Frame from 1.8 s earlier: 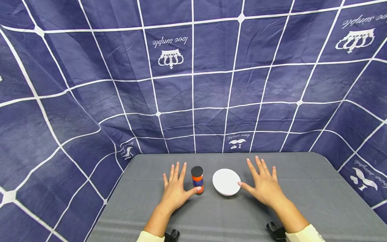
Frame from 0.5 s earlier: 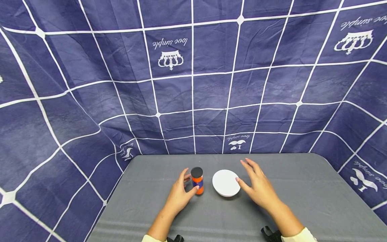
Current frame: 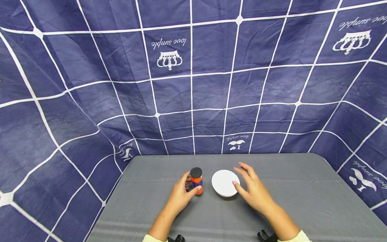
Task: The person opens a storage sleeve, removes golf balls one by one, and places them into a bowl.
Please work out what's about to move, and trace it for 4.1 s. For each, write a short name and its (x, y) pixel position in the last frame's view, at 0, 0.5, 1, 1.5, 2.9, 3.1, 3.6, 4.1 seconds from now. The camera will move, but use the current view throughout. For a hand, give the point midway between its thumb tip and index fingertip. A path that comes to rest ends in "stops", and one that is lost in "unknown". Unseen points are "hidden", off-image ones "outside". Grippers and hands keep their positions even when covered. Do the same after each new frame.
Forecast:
clear plastic golf ball sleeve: (197, 183) (198, 184) (200, 184) (205, 186) (208, 189) stops
round black sleeve cap: (196, 173) (199, 174) (206, 177) (214, 179) (221, 185) stops
orange golf ball: (197, 179) (199, 181) (202, 182) (209, 183) (213, 187) stops
blue golf ball: (197, 185) (197, 185) (197, 187) (202, 187) (206, 190) stops
left hand: (194, 181) (198, 183) (202, 185) (208, 187) (212, 190) stops
right hand: (233, 178) (227, 182) (222, 184) (219, 184) (217, 188) stops

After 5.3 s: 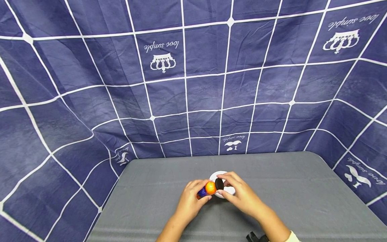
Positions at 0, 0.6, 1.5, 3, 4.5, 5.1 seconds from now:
clear plastic golf ball sleeve: (204, 191) (198, 186) (195, 186) (194, 185) (194, 186) (198, 185)
round black sleeve cap: (220, 184) (230, 176) (242, 174) (248, 187) stops
orange golf ball: (210, 188) (204, 182) (199, 180) (198, 179) (201, 181) (205, 183)
blue golf ball: (203, 192) (197, 188) (194, 188) (193, 187) (193, 187) (197, 186)
orange golf ball: (198, 196) (193, 193) (191, 192) (189, 191) (189, 192) hidden
left hand: (209, 192) (201, 186) (197, 186) (195, 186) (196, 187) (200, 186)
right hand: (217, 187) (227, 180) (239, 176) (246, 191) (232, 179) (224, 187)

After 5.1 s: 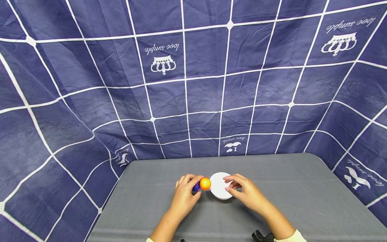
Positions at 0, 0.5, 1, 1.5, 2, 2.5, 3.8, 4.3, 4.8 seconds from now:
orange golf ball: (205, 184) (208, 186) (210, 188) (211, 189) (217, 190) (218, 190) (221, 184) stops
blue golf ball: (197, 187) (200, 189) (199, 184) (201, 184) (207, 188) (208, 189) (199, 189) (198, 187) (196, 187)
orange golf ball: hidden hidden hidden hidden (199, 184) (199, 185) hidden (194, 193) (193, 193)
right hand: (224, 188) (216, 191) (215, 191) (215, 192) (215, 193) (215, 193) (219, 186) stops

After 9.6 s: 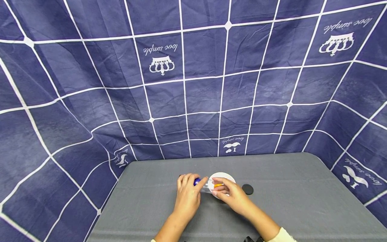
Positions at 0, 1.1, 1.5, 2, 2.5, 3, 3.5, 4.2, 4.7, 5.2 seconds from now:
blue golf ball: (198, 182) (213, 187) (214, 187) (214, 186) (214, 184) (216, 180) (216, 183) (214, 187) stops
orange golf ball: hidden (202, 186) (203, 187) hidden hidden hidden (192, 192) stops

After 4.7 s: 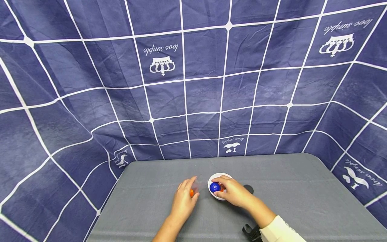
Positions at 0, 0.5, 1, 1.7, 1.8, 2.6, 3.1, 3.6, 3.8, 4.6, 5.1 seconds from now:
orange golf ball: (192, 193) (192, 193) (191, 193) (192, 193) (192, 193) (193, 193) hidden hidden hidden (196, 181) (212, 187)

